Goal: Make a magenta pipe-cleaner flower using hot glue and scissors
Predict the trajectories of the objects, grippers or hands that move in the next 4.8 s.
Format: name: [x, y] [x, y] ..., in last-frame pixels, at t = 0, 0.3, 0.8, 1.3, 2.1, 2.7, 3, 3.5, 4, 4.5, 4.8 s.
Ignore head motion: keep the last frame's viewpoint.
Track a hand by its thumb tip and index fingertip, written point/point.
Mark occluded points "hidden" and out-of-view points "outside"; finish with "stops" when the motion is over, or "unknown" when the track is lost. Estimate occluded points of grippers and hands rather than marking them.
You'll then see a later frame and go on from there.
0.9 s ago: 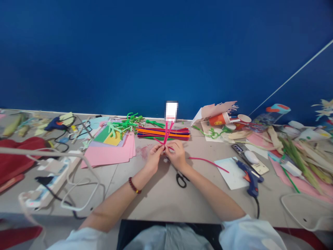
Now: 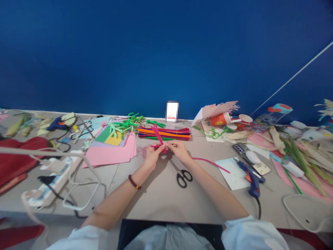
left hand: [165, 145]/[164, 146] [165, 146]/[165, 147] [165, 146]/[165, 147] [162, 143]/[164, 144] [166, 147]/[165, 146] [162, 143]/[162, 143] [162, 143]/[162, 138] [162, 142]/[166, 145] [165, 145]/[165, 143] [163, 143]/[162, 143] [159, 140]/[163, 142]
right hand: [166, 144]/[165, 146] [167, 144]/[166, 146] [167, 145]/[166, 146] [167, 144]/[166, 145] [168, 145]/[166, 146] [171, 142]/[170, 144] [170, 141]/[169, 144] [171, 140]/[173, 143] [165, 145]/[166, 143] [166, 145]/[167, 145] [167, 142]/[168, 143]

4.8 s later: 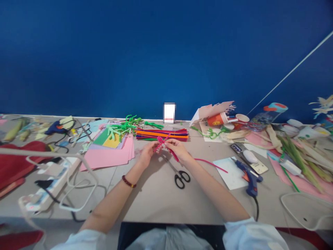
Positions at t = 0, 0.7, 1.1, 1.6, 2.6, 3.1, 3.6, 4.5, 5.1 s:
left hand: [156, 142]/[160, 144] [160, 145]/[159, 140] [161, 148]/[161, 142] [163, 149]/[164, 145] [163, 147]/[162, 143] stops

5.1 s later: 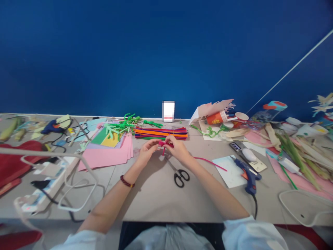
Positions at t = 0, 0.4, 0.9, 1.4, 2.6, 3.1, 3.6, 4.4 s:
left hand: [160, 144]/[161, 141] [162, 148]/[164, 142] [162, 147]/[161, 139] [161, 145]/[160, 142] [159, 143]/[159, 140] [161, 145]/[160, 142] [164, 148]/[164, 147] [162, 145]/[161, 147]
right hand: [164, 145]/[164, 142] [169, 147]/[166, 145] [166, 145]/[163, 141] [163, 146]/[161, 143] [164, 146]/[160, 142] [164, 143]/[169, 141] [164, 143]/[165, 144] [170, 138]/[172, 141]

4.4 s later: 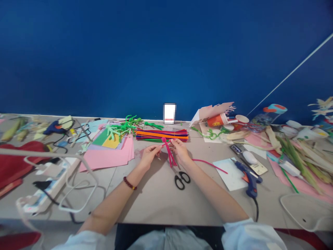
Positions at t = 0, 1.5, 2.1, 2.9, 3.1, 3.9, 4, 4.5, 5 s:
twisted magenta pipe-cleaner flower: [167, 147] [160, 148] [162, 144] [163, 149] [163, 149] [163, 149] [163, 149] [162, 149] [165, 149]
long magenta pipe cleaner: [209, 162] [203, 162] [180, 142] [183, 148] [183, 148] [182, 148] [182, 149] [182, 147] [186, 144]
right hand: [171, 140]/[173, 143] [195, 156]/[193, 158] [179, 140]/[173, 141] [169, 146]/[168, 149] [169, 147]/[169, 150] [168, 148]/[167, 151] [169, 148]/[167, 151] [170, 147]/[168, 147] [168, 148]/[171, 149]

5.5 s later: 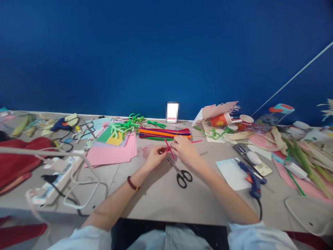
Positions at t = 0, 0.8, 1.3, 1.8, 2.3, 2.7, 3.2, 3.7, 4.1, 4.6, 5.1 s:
twisted magenta pipe-cleaner flower: [170, 149] [171, 152] [173, 151] [171, 152] [170, 152] [168, 151] [162, 148] [164, 149] [167, 154] [171, 150] [173, 149]
long magenta pipe cleaner: [187, 144] [188, 146] [188, 146] [191, 141] [190, 142] [189, 138] [175, 126] [172, 123] [174, 134] [184, 129] [184, 127]
left hand: [170, 153]/[170, 149] [169, 153]/[173, 153] [172, 153]/[174, 152] [171, 152]/[171, 151] [171, 155]/[170, 153] [170, 152]/[168, 152] [164, 145]/[163, 147] [166, 148]/[165, 149] [170, 153]/[168, 154] [171, 153]/[172, 150] [173, 153]/[173, 152]
right hand: [171, 147]/[172, 150] [174, 148]/[174, 152] [177, 147]/[174, 151] [173, 152]/[174, 151] [172, 151]/[172, 151] [171, 145]/[167, 141] [189, 138]/[185, 136] [176, 141]/[173, 138] [171, 147]/[168, 145] [172, 144]/[172, 145] [173, 142]/[174, 145]

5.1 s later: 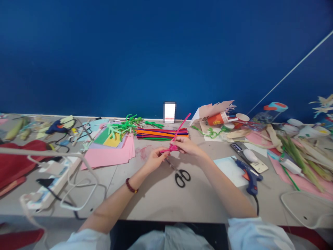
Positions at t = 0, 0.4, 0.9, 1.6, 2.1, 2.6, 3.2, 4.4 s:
twisted magenta pipe-cleaner flower: [171, 149] [168, 149] [167, 146] [165, 145] [164, 146] [163, 146] [164, 143] [166, 144]
long magenta pipe cleaner: [181, 126] [185, 130] [184, 134] [186, 134] [187, 150] [186, 162] [191, 158] [189, 160]
left hand: [171, 153]/[171, 151] [169, 150]/[168, 152] [168, 149]/[166, 148] [163, 147]/[162, 146] [162, 147]/[161, 146] [163, 148]/[161, 147] [163, 148]/[163, 144] [165, 152]/[166, 146]
right hand: [170, 142]/[172, 145] [172, 148]/[170, 146] [169, 146]/[169, 148] [165, 145]/[166, 145] [165, 147]/[164, 146] [166, 149]/[164, 148] [167, 145]/[167, 145] [169, 146]/[167, 145]

